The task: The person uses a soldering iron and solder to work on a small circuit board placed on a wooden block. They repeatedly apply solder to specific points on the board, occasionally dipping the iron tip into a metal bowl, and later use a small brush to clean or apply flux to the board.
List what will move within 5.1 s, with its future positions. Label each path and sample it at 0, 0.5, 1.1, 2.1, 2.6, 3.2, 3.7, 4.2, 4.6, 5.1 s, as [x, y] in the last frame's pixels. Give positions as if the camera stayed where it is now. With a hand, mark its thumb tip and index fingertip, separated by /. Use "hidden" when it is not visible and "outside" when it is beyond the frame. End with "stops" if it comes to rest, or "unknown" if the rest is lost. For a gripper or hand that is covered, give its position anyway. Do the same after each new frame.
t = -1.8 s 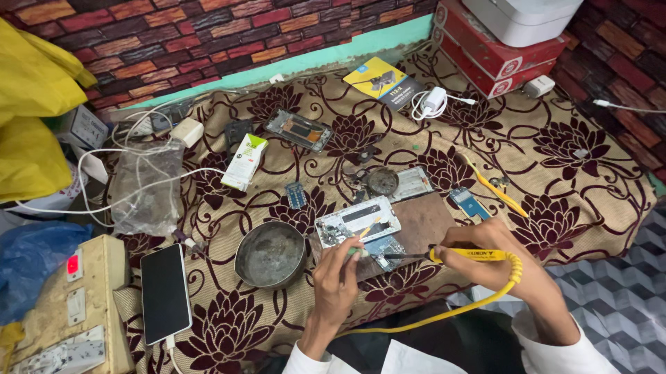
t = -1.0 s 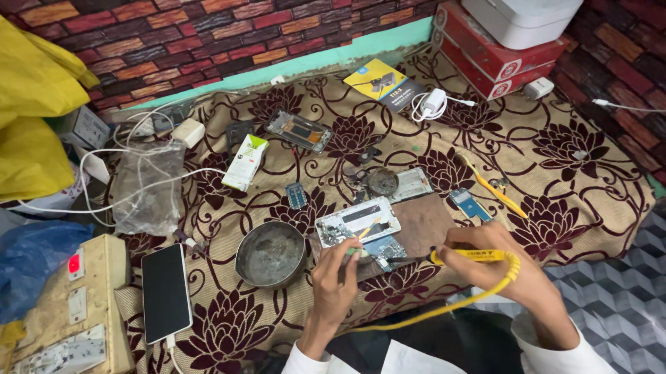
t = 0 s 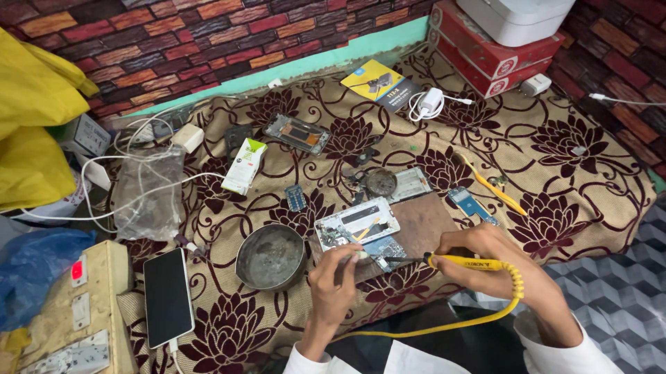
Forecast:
right hand: [437, 264]/[438, 260] [440, 263]/[441, 259] [436, 261]/[440, 257] [439, 263]/[442, 260] [438, 260]/[435, 256] [429, 258]/[430, 255] [443, 256]/[441, 251] [441, 256]/[442, 257] [440, 258]/[449, 261] [442, 264]/[457, 273]

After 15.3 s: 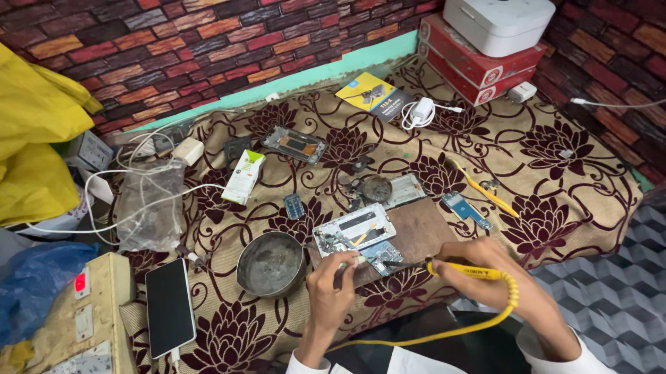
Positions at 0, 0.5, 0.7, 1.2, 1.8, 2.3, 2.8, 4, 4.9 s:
left hand: [354, 262]/[353, 260] [356, 263]/[354, 260] [355, 262]/[354, 260] [357, 261]/[354, 257] [358, 257]/[355, 243] [356, 256]/[356, 245] stops
right hand: [437, 267]/[452, 274] [439, 271]/[446, 270] [439, 272]/[448, 272] [441, 270]/[450, 271] [440, 270]/[453, 273] [438, 264]/[451, 271] [438, 271]/[445, 272] [435, 259]/[454, 268] [435, 267]/[439, 269]

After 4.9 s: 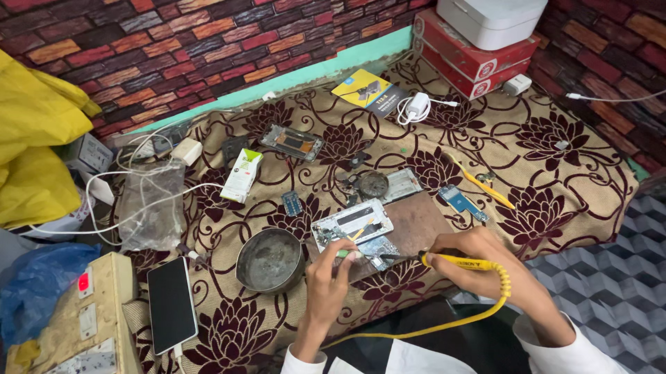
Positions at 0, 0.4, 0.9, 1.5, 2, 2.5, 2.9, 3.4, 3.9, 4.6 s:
yellow soldering iron: [447, 261] [450, 263] [450, 261] [452, 253] [453, 258] [451, 257] [451, 260] [450, 255] [449, 262] [448, 279]
right hand: [432, 259]/[436, 261] [433, 270]/[432, 255] [435, 261]/[440, 261] [436, 253]/[446, 258] [435, 263]/[438, 259] [434, 260]/[437, 259] [430, 257]/[441, 262] [433, 251]/[452, 259] [430, 259]/[443, 263] [430, 277]/[447, 283]

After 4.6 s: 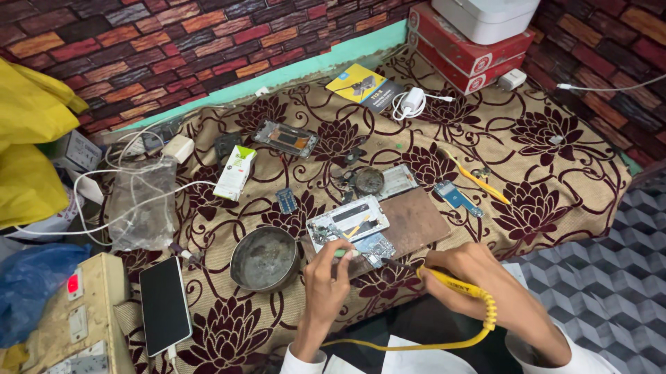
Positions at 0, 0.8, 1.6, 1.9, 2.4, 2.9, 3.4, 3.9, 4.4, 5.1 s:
yellow soldering iron: [442, 278] [439, 268] [442, 267] [443, 262] [441, 268] [442, 275] [443, 272] [443, 271] [441, 264] [442, 255]
right hand: [424, 276]/[441, 282] [423, 269]/[432, 268] [428, 274]/[427, 255] [428, 262]/[434, 263] [422, 270]/[433, 271] [425, 285]/[424, 269] [437, 291]/[423, 262] [439, 281]/[425, 263] [431, 268]/[433, 260] [435, 254]/[450, 260]

